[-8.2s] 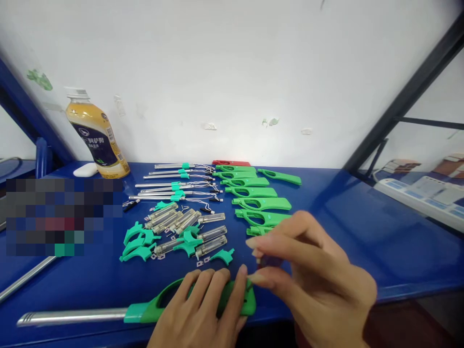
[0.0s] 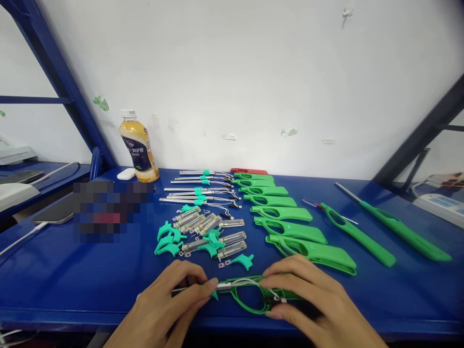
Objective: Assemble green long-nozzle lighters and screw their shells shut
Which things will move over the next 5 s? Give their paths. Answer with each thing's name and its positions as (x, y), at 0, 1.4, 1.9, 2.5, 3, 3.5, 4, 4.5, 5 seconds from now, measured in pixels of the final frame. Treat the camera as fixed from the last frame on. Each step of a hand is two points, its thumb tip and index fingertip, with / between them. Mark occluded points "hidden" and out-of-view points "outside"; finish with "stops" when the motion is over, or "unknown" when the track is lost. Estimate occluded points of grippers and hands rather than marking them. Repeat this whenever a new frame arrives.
metal nozzle with teal collar and wires: (210, 289) (206, 286) (206, 285) (182, 288) stops
teal plastic trigger: (244, 261) (244, 261) (244, 261) (244, 261) (244, 258) (253, 291) (256, 291) stops
left hand: (199, 294)/(222, 282) (191, 292)/(230, 286) (192, 294)/(224, 283) (219, 260)/(231, 266) (229, 246)/(231, 260) (227, 279)/(235, 289) (232, 283)/(239, 290) (236, 288)/(242, 291) (233, 293)/(242, 289)
right hand: (264, 305)/(257, 289) (266, 305)/(262, 302) (271, 296)/(278, 296) (271, 291)/(275, 297) (272, 288)/(274, 293) (276, 286)/(276, 292) (278, 284)/(279, 290) (276, 293)/(280, 295) (278, 287)/(282, 291)

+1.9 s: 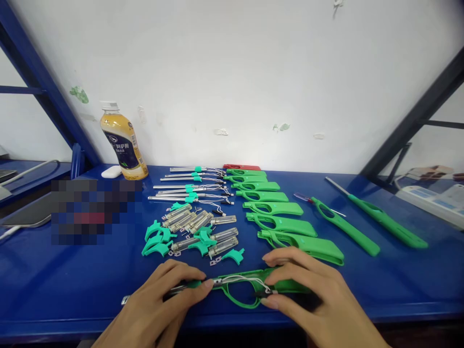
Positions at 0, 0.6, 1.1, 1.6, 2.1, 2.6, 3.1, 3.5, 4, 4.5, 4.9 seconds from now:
metal nozzle with teal collar and wires: (196, 285) (169, 290) stops
teal plastic trigger: (234, 255) (234, 255) (235, 255) (245, 288) (247, 287) (251, 288) (250, 288) (251, 288) (255, 288) stops
left hand: (182, 294)/(215, 282) (208, 259)/(222, 264) (219, 244)/(222, 258) (218, 278)/(226, 287) (223, 281)/(230, 287) (227, 285)/(234, 288) (224, 291)/(233, 286) (226, 290)/(235, 288) (234, 284)/(240, 287) (237, 280)/(243, 289) (224, 282)/(242, 279)
right hand: (262, 291)/(268, 291) (262, 287)/(266, 293) (263, 284)/(264, 288) (266, 282)/(267, 288) (268, 280)/(269, 285) (266, 289)/(271, 290) (268, 283)/(272, 286) (270, 282)/(273, 284) (264, 297)/(277, 291) (268, 298)/(281, 300) (267, 291)/(277, 294)

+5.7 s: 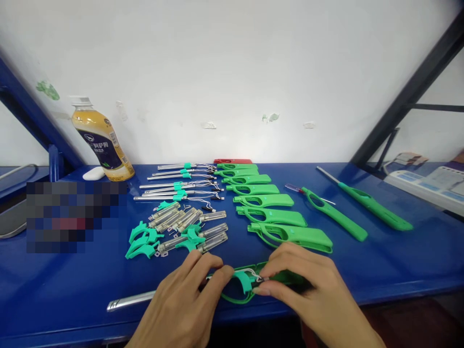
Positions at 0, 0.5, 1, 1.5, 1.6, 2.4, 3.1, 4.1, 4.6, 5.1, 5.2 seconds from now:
metal nozzle with teal collar and wires: (151, 296) (190, 292) (190, 291) (190, 275) (190, 275) (192, 275) (191, 283) (191, 284) (196, 283) stops
left hand: (203, 282)/(232, 273) (229, 298)/(233, 272) (225, 297)/(236, 279) (218, 297)/(242, 285) (217, 298)/(243, 286) (182, 278)/(215, 266) (177, 292)/(212, 279) (197, 283)/(227, 278) (186, 247)/(195, 247) (209, 239)/(212, 244) (210, 238)/(214, 242)
right hand: (252, 281)/(261, 285) (255, 284)/(260, 290) (260, 282)/(256, 289) (260, 284)/(256, 293) (260, 284)/(257, 294) (260, 300)/(260, 297) (257, 298)/(259, 296) (255, 297)/(240, 280) (263, 294)/(255, 276) (268, 297)/(251, 267) (272, 297)/(255, 267)

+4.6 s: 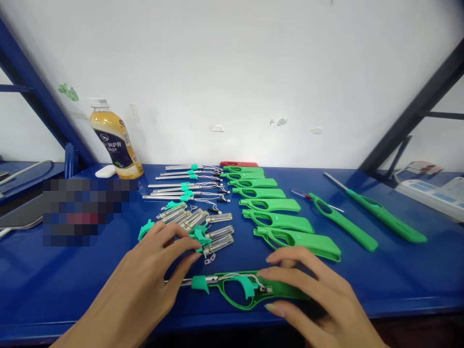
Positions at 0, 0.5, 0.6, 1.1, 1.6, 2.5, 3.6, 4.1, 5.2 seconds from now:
clear lighter gas tank: (220, 243) (221, 242) (223, 241) (272, 258) (276, 258) (284, 256) (273, 267) (274, 276) (285, 264)
small metal valve lever: (212, 257) hidden hidden hidden hidden hidden (255, 259) (257, 272) (270, 260)
left hand: (193, 246)/(202, 247) (215, 240)/(218, 245) (216, 239)/(220, 243) (233, 252)/(249, 242) (204, 248)/(210, 256) (238, 237)/(257, 240) (255, 250)/(257, 259) (249, 261)/(255, 280) (240, 251)/(248, 262)
right hand: (271, 298)/(262, 280) (276, 301)/(258, 270) (279, 302)/(262, 270) (287, 270)/(279, 260) (290, 266)/(282, 257) (295, 265)/(288, 259) (282, 274)/(271, 267) (284, 280)/(266, 260) (299, 269)/(278, 258)

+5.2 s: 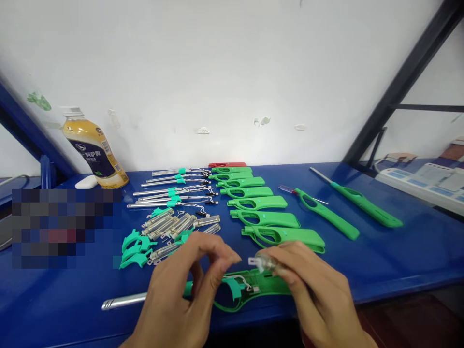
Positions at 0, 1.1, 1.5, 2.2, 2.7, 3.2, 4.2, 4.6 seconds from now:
clear lighter gas tank: (267, 264) (274, 249) (274, 249) (265, 257) (264, 258) (262, 261) (267, 267) (266, 270)
small metal valve lever: (252, 261) (261, 244) (260, 243) (249, 254) (248, 255) (247, 255) (253, 266) (251, 269)
left hand: (222, 255)/(229, 266) (254, 275)/(258, 286) (247, 282)/(252, 290) (228, 267)/(246, 260) (226, 268)/(247, 260) (229, 264)/(245, 257) (232, 265)/(249, 268) (230, 269)/(249, 272)
right hand: (281, 267)/(261, 258) (287, 246)/(280, 278) (286, 246)/(278, 277) (276, 254)/(269, 272) (273, 255)/(264, 269) (273, 258)/(268, 276) (278, 254)/(270, 276) (275, 256)/(272, 280)

